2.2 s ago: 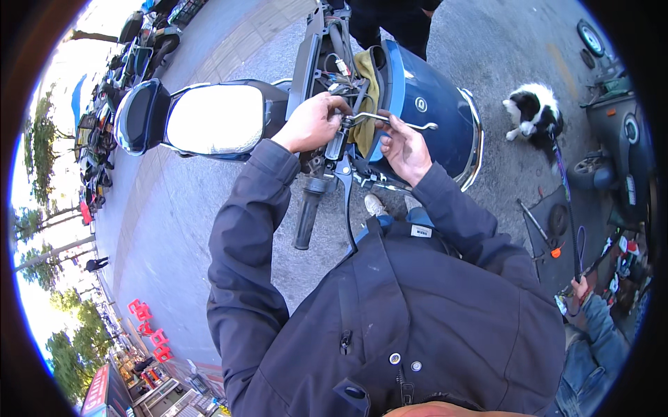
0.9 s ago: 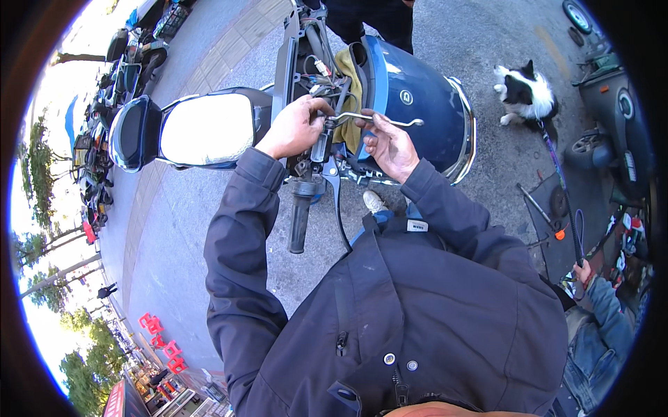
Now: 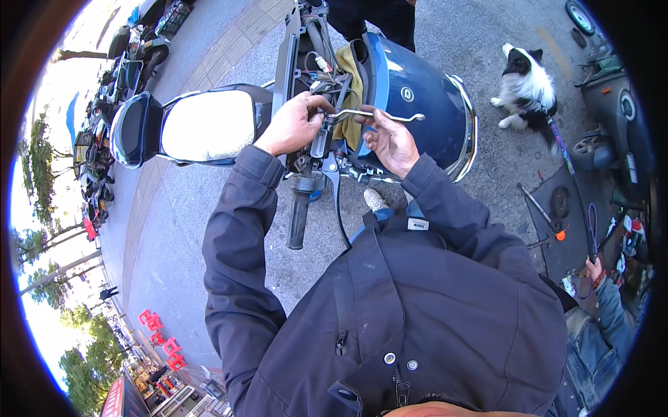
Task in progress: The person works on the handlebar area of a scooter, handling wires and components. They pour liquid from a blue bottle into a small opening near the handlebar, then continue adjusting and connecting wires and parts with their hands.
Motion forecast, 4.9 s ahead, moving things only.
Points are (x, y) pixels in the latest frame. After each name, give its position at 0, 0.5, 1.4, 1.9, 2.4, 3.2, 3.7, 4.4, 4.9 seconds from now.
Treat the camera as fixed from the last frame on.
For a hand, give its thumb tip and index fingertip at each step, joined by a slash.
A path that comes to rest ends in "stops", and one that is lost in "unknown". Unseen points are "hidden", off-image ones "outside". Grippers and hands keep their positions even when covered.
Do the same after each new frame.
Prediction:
silver offset ring wrench: (377, 116) (315, 80) (374, 110) (383, 102) (337, 74) (390, 115) (393, 116) (377, 90) (383, 94)
left hand: (319, 117)/(330, 113) (318, 114)/(325, 103) (316, 110)/(322, 102) (268, 210)/(294, 203) (284, 217)/(353, 207) (285, 221)/(356, 210) (288, 220)/(358, 214) (292, 229)/(358, 221) (295, 234)/(361, 223)
right hand: (379, 110)/(360, 108) (320, 94)/(322, 90) (371, 105)/(355, 105) (368, 99)/(359, 99) (329, 87)/(342, 87) (397, 111)/(377, 108) (393, 111)/(376, 107) (354, 96)/(358, 99) (358, 100)/(361, 103)

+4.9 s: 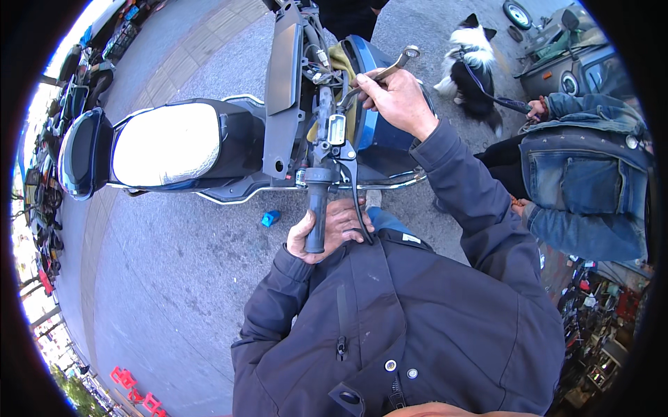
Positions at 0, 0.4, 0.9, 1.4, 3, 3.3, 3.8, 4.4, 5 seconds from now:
silver offset ring wrench: (379, 76) (376, 75) (375, 72) (385, 81) (390, 83) (392, 85) (391, 85) (391, 89) (393, 97)
left hand: (307, 215)/(362, 202) (309, 219)/(363, 204) (310, 217)/(362, 203) (311, 219)/(362, 203) (311, 218)/(363, 204) (312, 217)/(364, 204) (311, 213)/(348, 203) (314, 102)/(349, 96) (309, 107)/(341, 103)
right hand: (359, 80)/(356, 86) (354, 83)/(357, 86) (355, 80)/(357, 84) (365, 80)/(359, 86) (372, 81)/(363, 87) (374, 81)/(365, 88) (372, 82)/(362, 88) (370, 87)/(362, 95) (381, 92)/(366, 96)

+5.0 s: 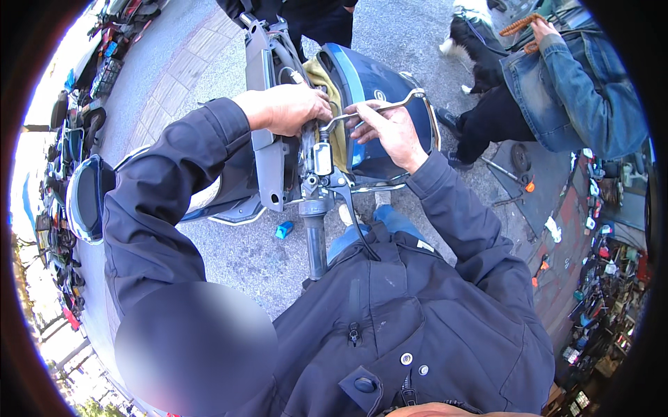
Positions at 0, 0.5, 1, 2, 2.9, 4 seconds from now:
silver offset ring wrench: (374, 109) (356, 99) (338, 83) (367, 112) (368, 115) (366, 120)
left hand: (292, 132)/(324, 122) (298, 126)/(320, 119) (290, 126)/(311, 117) (295, 122)/(321, 119) (339, 95)/(337, 104) (349, 98)/(339, 111)
right hand: (360, 106)/(346, 113) (336, 104)/(338, 114) (325, 95)/(329, 97) (361, 107)/(343, 112) (364, 105)/(345, 113) (369, 109)/(349, 116)

